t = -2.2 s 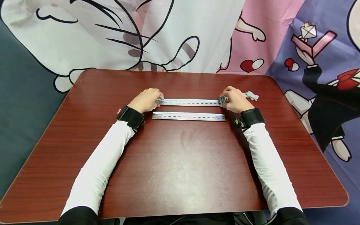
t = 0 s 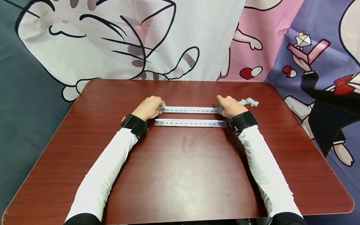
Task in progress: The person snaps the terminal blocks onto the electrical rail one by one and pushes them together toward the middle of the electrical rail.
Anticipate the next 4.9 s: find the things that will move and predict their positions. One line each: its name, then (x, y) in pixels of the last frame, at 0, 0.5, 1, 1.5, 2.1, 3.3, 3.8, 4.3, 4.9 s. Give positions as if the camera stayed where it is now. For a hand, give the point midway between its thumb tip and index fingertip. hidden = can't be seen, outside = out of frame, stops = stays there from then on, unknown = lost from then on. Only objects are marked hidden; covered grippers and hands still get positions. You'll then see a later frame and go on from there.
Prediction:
small gray terminal block: (220, 109) (218, 109) (213, 109) (183, 108) (172, 108) stops
right hand: (216, 106) (211, 108) (207, 108) (178, 107) (166, 105) (226, 107) (223, 105) (221, 105) (218, 105)

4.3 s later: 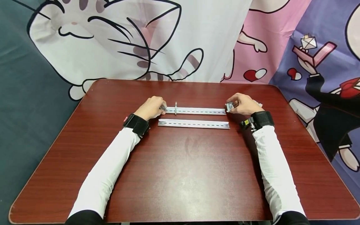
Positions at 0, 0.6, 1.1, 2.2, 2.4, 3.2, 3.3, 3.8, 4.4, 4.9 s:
small gray terminal block: (229, 108) (226, 108) (225, 109) (224, 109) stops
right hand: (225, 106) (222, 106) (220, 108) (219, 107) stops

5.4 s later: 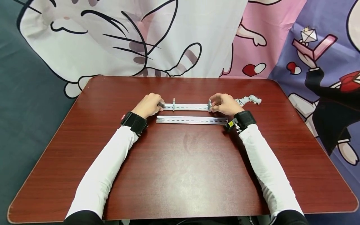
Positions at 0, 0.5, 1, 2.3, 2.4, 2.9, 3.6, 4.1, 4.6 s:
small gray terminal block: (210, 106) (190, 105) (179, 105) (175, 104) stops
small gray terminal block: (240, 102) (240, 102) (240, 102) (240, 102) (240, 102) (238, 103) (235, 102) (233, 103) (225, 104)
right hand: (206, 105) (187, 104) (176, 107) (191, 99) (196, 97) (234, 97) (233, 102) (228, 101) (221, 100)

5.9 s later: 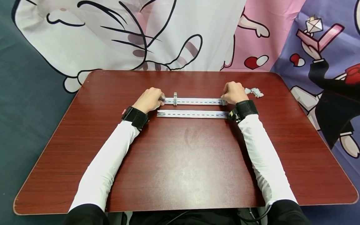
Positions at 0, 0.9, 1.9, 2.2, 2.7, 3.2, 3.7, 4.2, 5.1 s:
small gray terminal block: (224, 102) (224, 102) (223, 102) (223, 102) (223, 101) (223, 101) (218, 101) (200, 100) (177, 99)
right hand: (219, 95) (220, 94) (218, 101) (219, 102) (219, 103) (220, 99) (214, 101) (195, 99) (173, 98)

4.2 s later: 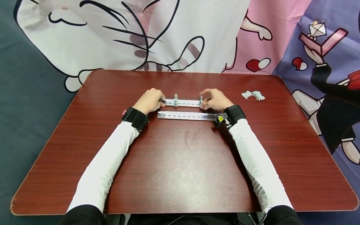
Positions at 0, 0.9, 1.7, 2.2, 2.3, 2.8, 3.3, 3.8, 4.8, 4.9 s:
small gray terminal block: (201, 102) (178, 101) stops
small gray terminal block: (246, 95) (246, 95) (246, 95) (248, 95) (247, 95) (245, 99) (245, 100) (240, 99) (227, 114) (226, 113)
left hand: (160, 103) (160, 104) (161, 104) (161, 104) (160, 104) (161, 101) (164, 112) (163, 116) stops
right hand: (196, 101) (174, 99) (206, 96) (242, 96) (242, 97) (241, 101) (240, 99) (234, 99) (222, 113) (221, 114)

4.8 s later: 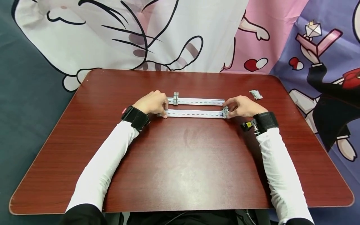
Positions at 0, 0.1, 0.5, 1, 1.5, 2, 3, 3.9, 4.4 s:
small gray terminal block: (226, 112) (224, 112) (228, 112) (227, 113) (226, 113) (222, 113) (181, 112) (175, 111) (175, 111)
right hand: (221, 112) (220, 113) (225, 113) (224, 113) (222, 113) (217, 113) (176, 110) (177, 104) (244, 88)

